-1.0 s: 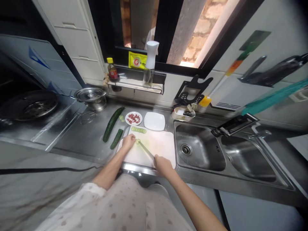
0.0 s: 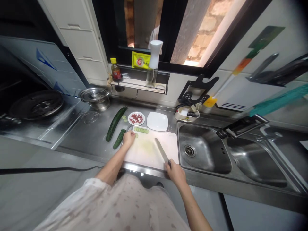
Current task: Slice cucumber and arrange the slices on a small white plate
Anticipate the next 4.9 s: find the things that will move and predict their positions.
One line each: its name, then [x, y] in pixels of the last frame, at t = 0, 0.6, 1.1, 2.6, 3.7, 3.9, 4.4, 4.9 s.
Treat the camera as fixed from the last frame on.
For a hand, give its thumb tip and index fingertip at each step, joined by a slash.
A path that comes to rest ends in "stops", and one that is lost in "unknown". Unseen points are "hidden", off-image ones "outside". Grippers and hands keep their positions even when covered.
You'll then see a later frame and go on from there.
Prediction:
kitchen knife with black handle: [163, 153] [166, 151] [167, 152] [154, 156] [153, 156] [152, 155] [152, 155] [151, 153]
round cucumber slice: [147, 132] [147, 132] [148, 131] [143, 143] stops
left hand: [134, 135]/[134, 135] [141, 134]/[142, 131] [146, 132]/[147, 130] [139, 141]/[141, 140] stops
right hand: [167, 163]/[168, 165] [169, 161]/[170, 164] [170, 162]/[171, 164] [159, 166]/[161, 167] [159, 165]/[159, 166] [158, 165]/[158, 164] [159, 166]/[159, 166] [158, 163]/[158, 163]

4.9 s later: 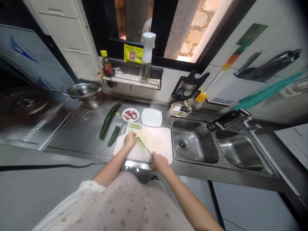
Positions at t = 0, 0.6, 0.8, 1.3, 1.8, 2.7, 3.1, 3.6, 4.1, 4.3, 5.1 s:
kitchen knife with black handle: [146, 148] [147, 149] [146, 148] [147, 147] [147, 147] [150, 152] [154, 147] [156, 146] stops
round cucumber slice: [138, 139] [138, 139] [138, 139] [138, 139] [138, 139] [139, 138] [140, 139] [132, 132] [131, 132] [131, 131] hidden
left hand: [134, 137]/[136, 135] [134, 137]/[136, 136] [135, 137]/[136, 136] [135, 137]/[136, 135] [135, 137]/[136, 135] [136, 139]/[138, 138] [137, 139]/[137, 139] [130, 133]/[131, 133] [128, 133]/[129, 132] [130, 131]/[130, 131] [139, 127]/[140, 126]
right hand: [153, 157]/[153, 157] [153, 158]/[153, 157] [153, 157]/[153, 157] [154, 156]/[153, 156] [154, 155]/[154, 155] [157, 161]/[158, 161] [158, 157]/[159, 159] [160, 156]/[161, 158] stops

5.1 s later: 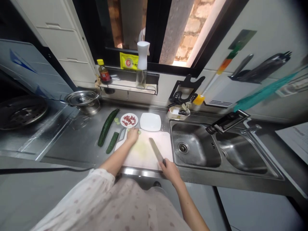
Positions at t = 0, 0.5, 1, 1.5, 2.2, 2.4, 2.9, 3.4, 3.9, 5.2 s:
kitchen knife with black handle: [157, 151] [156, 151] [152, 154] [149, 158] [148, 158] [147, 158] [146, 155] [146, 156] [145, 154] [145, 152]
round cucumber slice: [140, 132] [139, 139] [138, 144] stops
left hand: [138, 132]/[138, 131] [138, 138]/[137, 137] [134, 144]/[135, 143] stops
right hand: [161, 162]/[162, 164] [160, 161]/[161, 164] [156, 162]/[159, 165] [154, 166]/[156, 168] [152, 167]/[155, 168] [152, 167]/[154, 168] [150, 163]/[152, 164] [151, 165]/[153, 165] [150, 163]/[151, 163] [150, 162]/[152, 162]

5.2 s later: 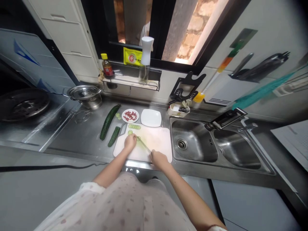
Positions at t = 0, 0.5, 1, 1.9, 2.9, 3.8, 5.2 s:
kitchen knife with black handle: [145, 146] [146, 145] [145, 145] [150, 150] [154, 144] stops
round cucumber slice: [138, 138] [138, 138] [138, 138] [139, 138] [139, 138] [130, 133] hidden
left hand: [134, 138]/[136, 138] [134, 138]/[136, 138] [134, 138]/[136, 138] [137, 138]/[137, 137] [138, 137]/[137, 137] [127, 133]/[128, 132] [138, 128]/[138, 127]
right hand: [151, 155]/[152, 155] [152, 154]/[153, 154] [152, 154]/[153, 153] [156, 158]/[158, 159] [158, 155]/[158, 157] stops

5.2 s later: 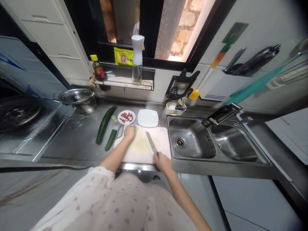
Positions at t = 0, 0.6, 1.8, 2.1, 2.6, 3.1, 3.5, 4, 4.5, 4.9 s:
kitchen knife with black handle: [152, 144] [152, 144] [150, 148] [147, 151] [147, 151] [147, 150] [146, 149] stops
round cucumber slice: [136, 128] [137, 129] [137, 140] stops
left hand: [135, 129]/[135, 128] [135, 128]/[136, 128] [133, 137]/[134, 137] stops
right hand: [156, 154]/[158, 157] [156, 154]/[157, 157] [156, 158]/[158, 159] [154, 160]/[156, 161] [153, 161]/[156, 161] [154, 160]/[155, 161] [152, 158]/[154, 159] stops

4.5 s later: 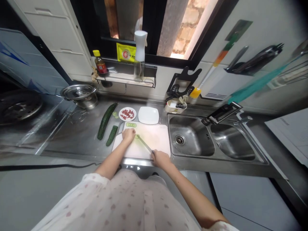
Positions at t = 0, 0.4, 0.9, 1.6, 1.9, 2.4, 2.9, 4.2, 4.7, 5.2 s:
kitchen knife with black handle: [146, 145] [146, 144] [146, 146] [146, 141] [145, 142] [147, 144] [150, 146] [153, 140] stops
round cucumber slice: [137, 136] [137, 136] [137, 136] [137, 136] [137, 136] [138, 135] [138, 136] [128, 133] [128, 133] hidden
left hand: [134, 133]/[135, 133] [134, 133]/[135, 133] [134, 133]/[135, 133] [135, 133]/[134, 133] [135, 133]/[135, 133] [135, 132]/[135, 134] [137, 133]/[136, 134] [125, 134]/[126, 133] [125, 133]/[126, 134] [132, 128]/[132, 125]

